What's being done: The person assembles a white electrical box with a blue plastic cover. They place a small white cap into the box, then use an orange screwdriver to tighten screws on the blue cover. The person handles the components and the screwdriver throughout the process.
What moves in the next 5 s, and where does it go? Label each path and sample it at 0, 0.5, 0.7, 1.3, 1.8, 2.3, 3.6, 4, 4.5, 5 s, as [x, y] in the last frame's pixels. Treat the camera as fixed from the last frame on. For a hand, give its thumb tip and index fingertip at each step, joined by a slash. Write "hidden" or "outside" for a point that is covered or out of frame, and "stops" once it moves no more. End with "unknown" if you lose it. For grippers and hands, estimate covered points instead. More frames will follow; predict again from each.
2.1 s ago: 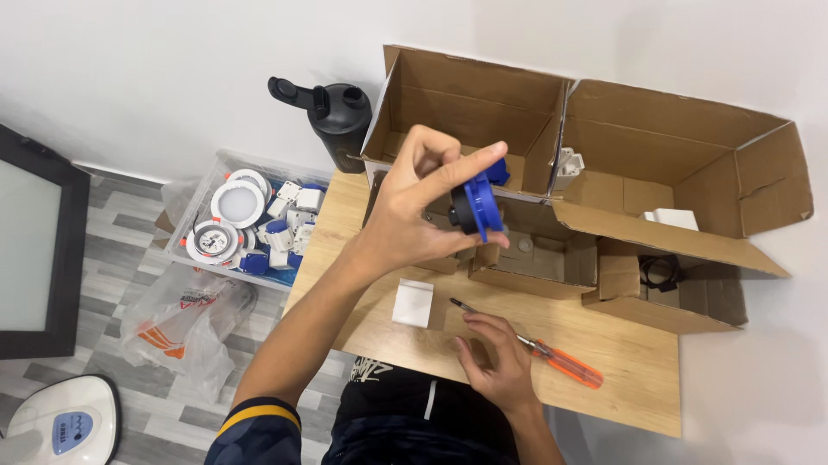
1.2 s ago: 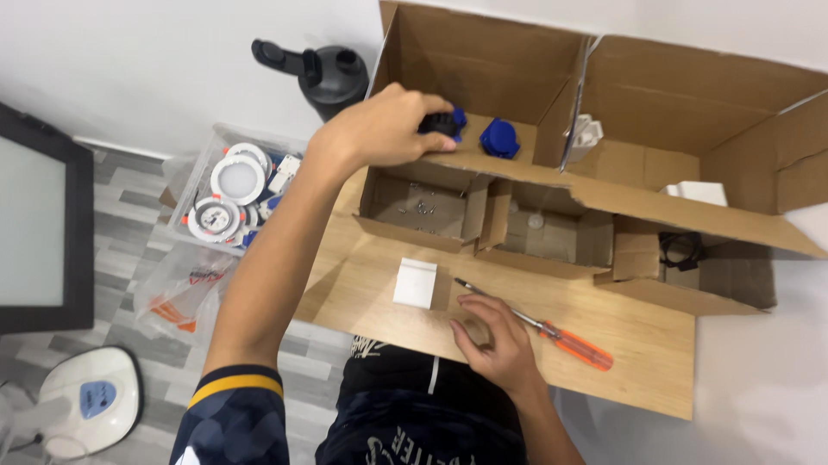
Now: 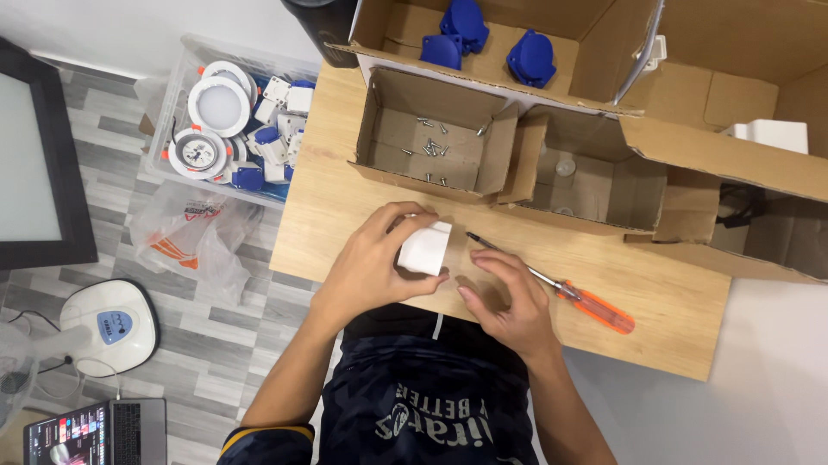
white plastic housing: [424, 247] [474, 266] [483, 260] [486, 257] [489, 268] [486, 274] [489, 269] [480, 256] [480, 258] [484, 270]
left hand: [442, 279]/[441, 217] [474, 312]/[475, 238] [476, 296]/[482, 228] [483, 288]/[480, 221] [474, 294]/[498, 259] [482, 307]/[482, 222] [473, 320]/[479, 219] [469, 288]/[469, 215] [481, 287]/[490, 247] [473, 285]/[485, 228]
right hand: [459, 284]/[474, 260] [497, 296]/[506, 238] [493, 291]/[525, 239] [474, 284]/[524, 247] [510, 297]/[522, 233] [478, 300]/[533, 254] [498, 296]/[532, 250] [476, 293]/[515, 263] [493, 288]/[522, 239] [474, 297]/[511, 260]

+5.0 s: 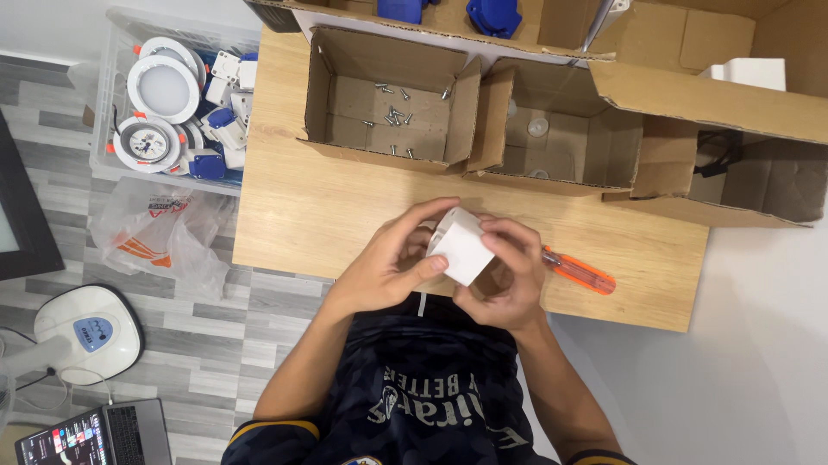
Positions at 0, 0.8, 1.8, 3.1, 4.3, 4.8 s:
white plastic housing: [461, 245] [461, 249] [457, 246] [630, 179] hidden [664, 27]
left hand: [448, 263]/[457, 201] [439, 277]/[455, 207] [462, 290]/[443, 201] [471, 304]/[468, 257] [376, 323]/[378, 306] [210, 146]/[194, 113]
right hand: [452, 274]/[487, 233] [458, 272]/[494, 216] [441, 277]/[488, 227] [605, 227]/[715, 150] [444, 299]/[419, 294] [396, 301]/[386, 298]

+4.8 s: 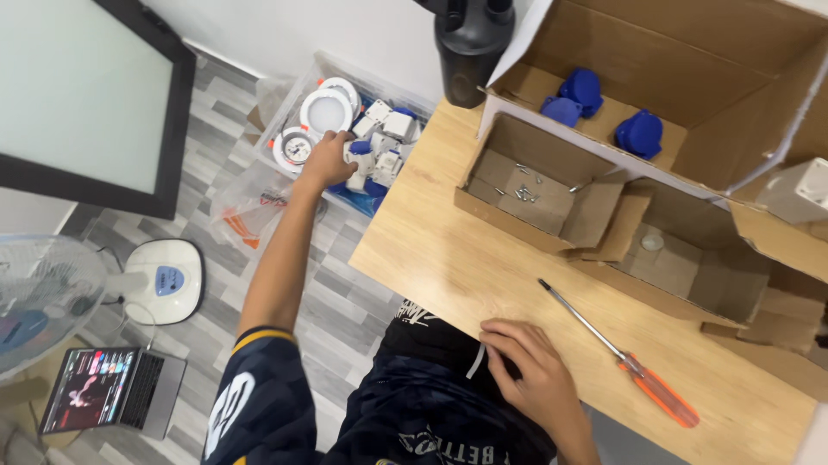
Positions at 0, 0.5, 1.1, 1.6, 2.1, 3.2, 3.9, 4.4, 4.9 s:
white electrical box with blue cover: [360, 155] [347, 157] [358, 158] [548, 316] [564, 317] stops
small white threaded cap: hidden hidden hidden [533, 323] hidden hidden hidden hidden [561, 339]
left hand: [353, 166]/[353, 138] [345, 181]/[358, 154] [365, 177]/[336, 125] [540, 344]/[558, 287] [558, 343]/[575, 293] [559, 349]/[575, 289] stops
right hand: [488, 347]/[481, 340] [486, 340]/[480, 335] [496, 347]/[494, 344] [570, 352]/[579, 334] [557, 329]/[568, 320] [570, 339]/[566, 331] [580, 348]/[565, 337] [575, 343]/[565, 339] [579, 348]/[570, 332]

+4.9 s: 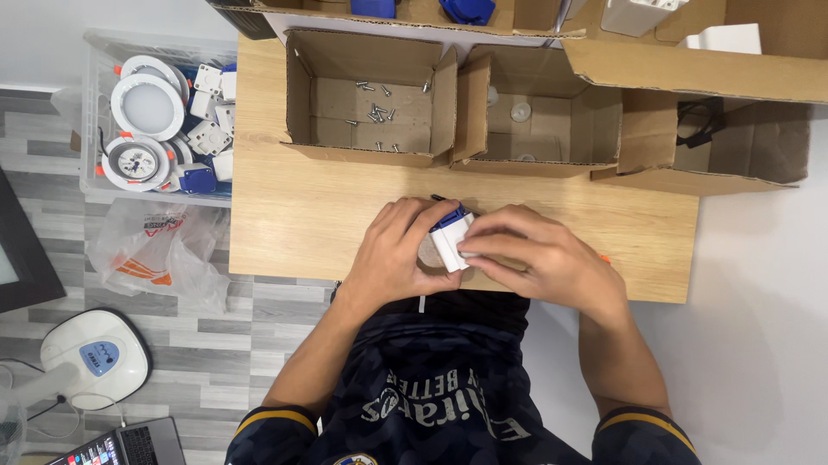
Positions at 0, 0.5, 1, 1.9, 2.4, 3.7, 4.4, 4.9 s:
white electrical box with blue cover: [453, 239] [457, 238] [456, 238] [457, 238] [441, 238] [427, 227] stops
small white threaded cap: [467, 252] [561, 196] [576, 169] [572, 130] [563, 108] stops
orange-handled screwdriver: [604, 260] [604, 260] [604, 260] [604, 260] [604, 260] [572, 254] [569, 252] [563, 252]
left hand: [467, 268]/[457, 200] [469, 267]/[456, 202] [465, 266]/[454, 203] [463, 270]/[457, 204] [409, 258]/[424, 229] [450, 249]/[440, 210] stops
right hand: [476, 258]/[459, 249] [546, 207]/[569, 191] [559, 180]/[580, 168] [591, 140]/[604, 138] [567, 268]/[587, 234] [624, 274]/[633, 263] [621, 271]/[627, 262] [615, 263]/[615, 262]

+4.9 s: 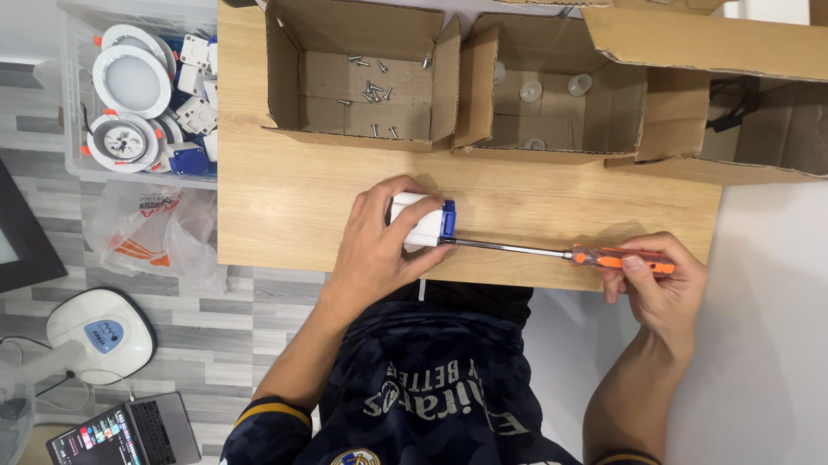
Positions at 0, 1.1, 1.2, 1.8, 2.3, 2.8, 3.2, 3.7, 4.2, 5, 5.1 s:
left hand: [454, 243]/[438, 199] [437, 246]/[437, 202] stops
right hand: [626, 255]/[627, 254] [611, 261]/[621, 245] [612, 263]/[624, 253] [616, 258]/[620, 241] [624, 263]/[614, 232] [612, 269]/[637, 252] [631, 248]/[605, 245] [609, 277]/[638, 267] [615, 273]/[624, 253] [614, 274]/[636, 257] [615, 272]/[644, 253]

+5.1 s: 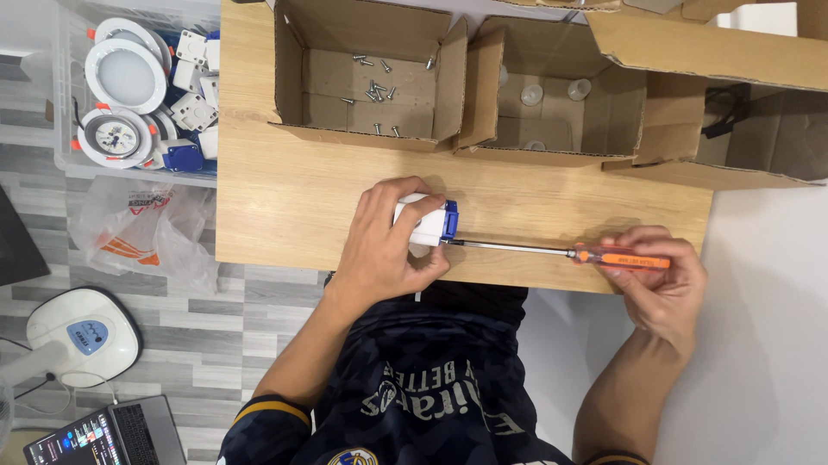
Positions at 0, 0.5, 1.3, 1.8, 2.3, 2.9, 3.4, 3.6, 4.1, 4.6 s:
orange-handled screwdriver: [578, 254] [579, 259] [609, 249] [614, 248] [610, 249] [619, 239] [598, 242] [591, 241] [587, 247] [581, 249]
small metal screw: [452, 242] [450, 241] [470, 240] [472, 238] hidden hidden hidden hidden hidden hidden
left hand: [437, 242]/[438, 199] [436, 243]/[437, 200] [474, 255]/[468, 235] [468, 248]/[468, 233] [434, 205]/[430, 178] [456, 258]/[455, 206] [471, 253]/[465, 208] [470, 244]/[465, 205] [471, 245]/[465, 208] [474, 251]/[462, 212]
right hand: [611, 273]/[640, 254] [616, 276]/[629, 260] [646, 269]/[673, 274] [654, 269]/[678, 275] [658, 265]/[673, 251] [694, 248]/[685, 239] [663, 246]/[663, 241] [657, 246]/[657, 239] [652, 248]/[648, 247] [628, 251]/[625, 247]

